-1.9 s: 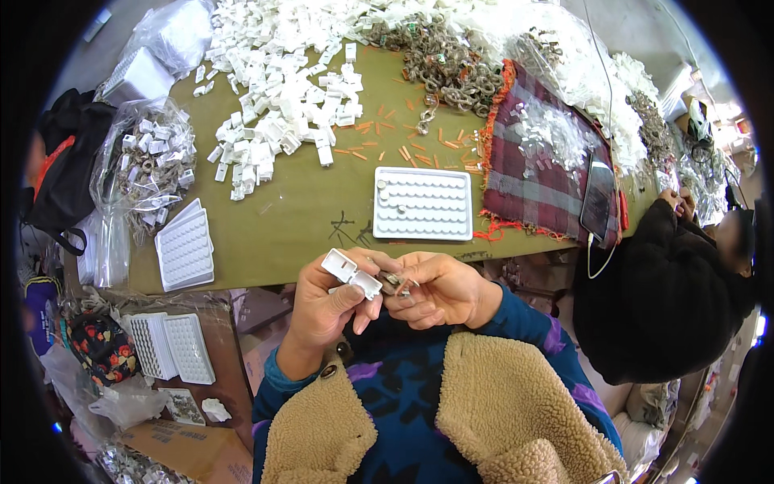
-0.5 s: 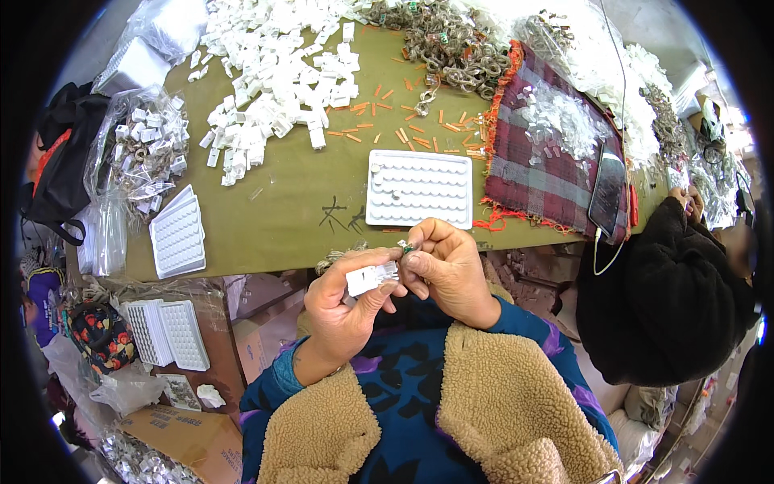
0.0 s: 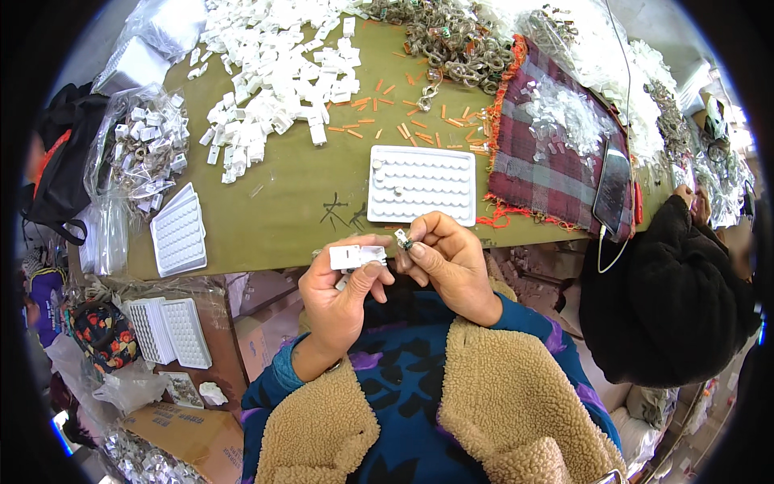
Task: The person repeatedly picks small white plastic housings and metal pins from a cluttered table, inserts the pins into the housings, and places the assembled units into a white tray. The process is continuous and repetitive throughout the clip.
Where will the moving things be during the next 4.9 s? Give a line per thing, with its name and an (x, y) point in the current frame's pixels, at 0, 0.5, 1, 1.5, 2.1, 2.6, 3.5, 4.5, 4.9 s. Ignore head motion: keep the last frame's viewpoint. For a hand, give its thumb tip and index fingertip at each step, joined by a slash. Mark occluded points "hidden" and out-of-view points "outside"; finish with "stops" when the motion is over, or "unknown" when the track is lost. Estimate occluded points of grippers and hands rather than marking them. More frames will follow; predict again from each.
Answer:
white hinged plastic housing: (357, 257) (365, 270) (363, 249) (366, 253) (355, 258) (369, 279) (394, 250) (335, 210) (335, 207)
coiled LED wire with small circuit board: (403, 249) (394, 261) (381, 256) (382, 265) (407, 265) (423, 276) (417, 271) (362, 222) (361, 220)
left hand: (376, 263)/(372, 239) (380, 272)/(369, 256) (370, 260)/(373, 245) (366, 262)/(371, 249) (376, 266)/(363, 250) (391, 282)/(371, 266) (393, 272)/(397, 258) (328, 223)/(342, 210) (324, 219)/(337, 205)
right hand: (410, 246)/(407, 238) (402, 262)/(400, 255) (390, 260)/(393, 257) (391, 270)/(389, 258) (406, 270)/(402, 257) (407, 273)/(410, 264) (402, 271)/(412, 264) (401, 163)/(391, 151) (393, 192)/(385, 181)

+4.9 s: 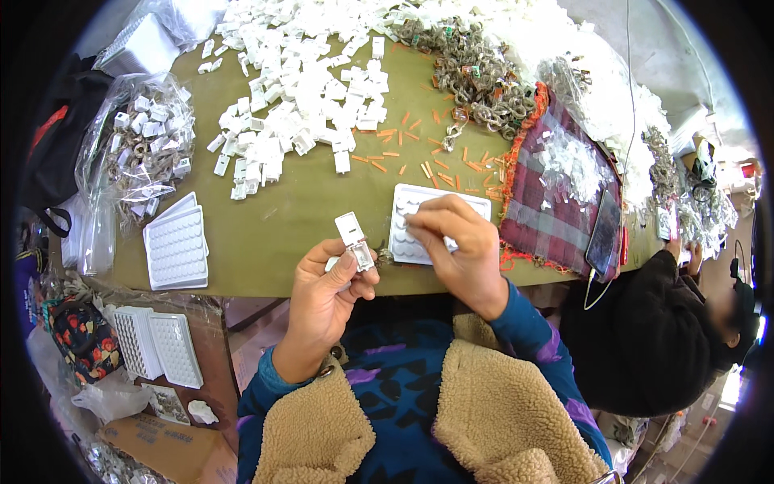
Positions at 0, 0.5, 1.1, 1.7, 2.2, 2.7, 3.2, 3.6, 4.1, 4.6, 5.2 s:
white hinged plastic housing: (356, 241) (372, 263) (353, 256) (361, 248) (375, 255) (374, 258) (382, 255) (383, 257) (381, 263) (386, 257) (368, 267)
coiled LED wire with small circuit board: (381, 257) (393, 288) (380, 267) (388, 265) hidden hidden hidden hidden hidden hidden hidden
left hand: (345, 253)/(356, 239) (359, 278)/(368, 264) (352, 264)/(362, 258) (356, 254)/(370, 249) (366, 263)/(378, 262) (373, 271)/(380, 263) (382, 270)/(390, 257) (389, 274)/(393, 264) (383, 269)/(389, 261) (378, 275)/(385, 264) (369, 280)/(373, 275)
right hand: (414, 232)/(410, 221) (405, 282)/(392, 265) (418, 215)/(414, 196) (407, 225)/(407, 212) (390, 279)/(393, 267) (396, 272)/(389, 265) (401, 271)/(398, 264) (403, 274)/(399, 268) (406, 272)/(403, 262) (401, 275)/(400, 267) (398, 296)/(388, 279)

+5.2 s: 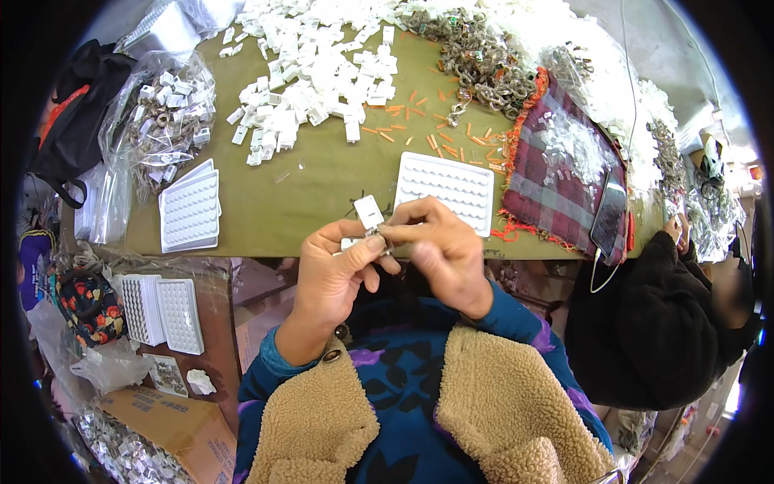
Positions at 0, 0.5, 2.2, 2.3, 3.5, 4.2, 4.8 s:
white hinged plastic housing: (373, 223) (390, 254) (442, 268) (440, 267) (424, 248) hidden hidden
left hand: (373, 237)/(378, 234) (374, 244)/(392, 250) (431, 251)/(439, 252) (431, 252)/(440, 250) (413, 246)/(421, 237) (161, 72)/(154, 61) (327, 149)/(324, 140)
right hand: (400, 249)/(392, 233) (398, 271)/(396, 244) (538, 169)/(543, 170) (542, 170)/(546, 170) (436, 252)/(439, 243) (450, 243)/(449, 237) (485, 226)/(484, 220)

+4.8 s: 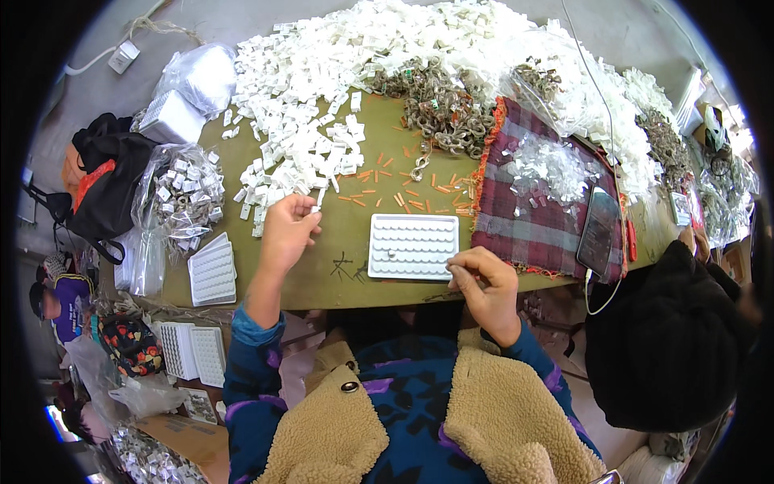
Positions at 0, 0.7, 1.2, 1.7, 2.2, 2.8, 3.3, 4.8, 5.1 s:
white hinged plastic housing: (319, 201) (333, 244) (372, 265) (389, 216) (368, 222) (187, 263) (327, 249) (362, 295) (344, 281)
coiled LED wire with small circuit board: (418, 168) (418, 168) (418, 168) (418, 168) (418, 168) (418, 168) (418, 168) (383, 305) (391, 300)
empty white plastic battery tray: (414, 247) (414, 247) (411, 246) (421, 210) (406, 215) (214, 265) stops
left hand: (318, 216)/(316, 208) (336, 252)/(334, 244) (376, 272)/(372, 257) (385, 231)/(380, 216) (354, 237)/(349, 221) (187, 271)/(183, 263) (327, 258)/(326, 248) (366, 301)/(360, 288) (349, 293)/(342, 272)
right hand: (453, 269)/(451, 264) (422, 186)/(427, 170) (444, 249)/(457, 228) (453, 215)/(466, 184) (464, 225)/(468, 199) (450, 256)/(447, 246) (434, 179)/(454, 178) (375, 296)/(371, 297) (389, 292)/(388, 287)

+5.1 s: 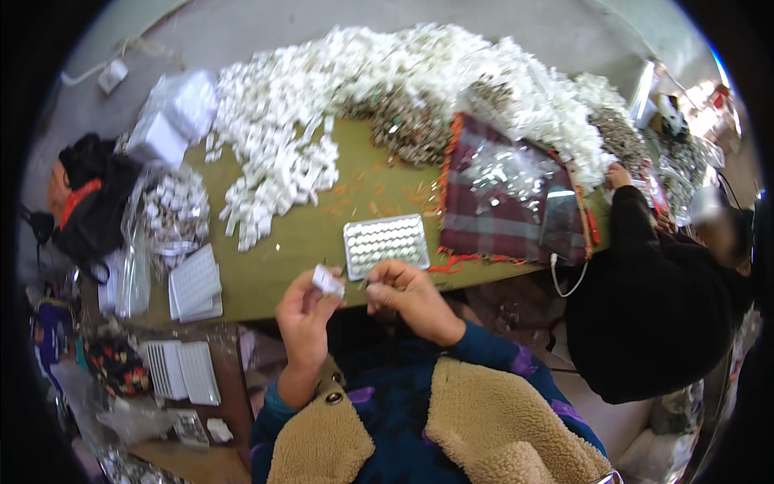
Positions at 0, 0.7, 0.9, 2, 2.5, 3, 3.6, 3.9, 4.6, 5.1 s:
white hinged plastic housing: (328, 282) (341, 288) (346, 291) (335, 286) (323, 293) (341, 303) (340, 298) (363, 303) (387, 297) (380, 286)
coiled LED wire with small circuit board: (373, 294) (361, 294) (358, 296) hidden (343, 297) (366, 307) (363, 307) (375, 308) (401, 311) (400, 298)
left hand: (333, 292)/(325, 274) (340, 296)/(343, 287) (342, 298)/(344, 288) (336, 300)/(340, 291) (337, 294)/(332, 285) (354, 306)/(343, 299) (337, 306)/(349, 292) (361, 315)/(367, 306) (385, 307)/(389, 298) (373, 294)/(383, 283)
right hand: (370, 287)/(369, 284) (366, 297)/(362, 292) (364, 298)/(359, 293) (357, 313)/(348, 298) (355, 302)/(358, 294) (369, 309)/(372, 302) (370, 308)/(370, 301) (372, 314)/(377, 305) (426, 266)/(428, 254) (424, 264)/(418, 255)

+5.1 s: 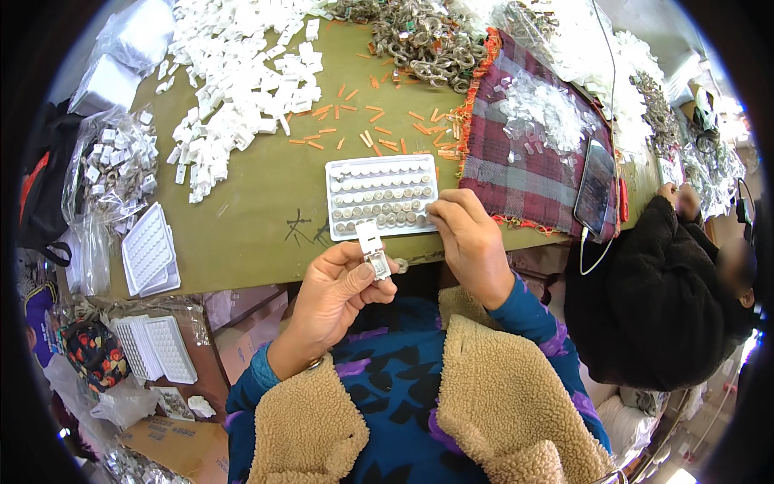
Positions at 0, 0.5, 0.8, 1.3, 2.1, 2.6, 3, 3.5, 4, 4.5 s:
white hinged plastic housing: (374, 250) (369, 267) (366, 260) (363, 264) (353, 259) (336, 260) (334, 256) (338, 281) (339, 292) (369, 273)
coiled LED wire with small circuit board: (399, 265) (394, 269) (392, 271) (387, 275) hidden hidden hidden hidden hidden (389, 287)
left hand: (364, 263)/(379, 245) (358, 281)/(373, 266) (358, 277)/(372, 267) (366, 270)/(374, 256) (345, 273)/(358, 258) (324, 275)/(342, 259) (327, 274)/(341, 261) (343, 294)/(351, 285) (322, 281)/(346, 278) (351, 262)/(365, 259)
right hand: (434, 221)/(428, 210) (390, 287)/(376, 269) (383, 286)/(367, 271) (441, 199)/(436, 180) (366, 279)/(363, 268) (352, 270)/(348, 261) (350, 281)/(344, 266) (351, 266)/(349, 261) (350, 309)/(347, 298) (506, 183)/(507, 177)

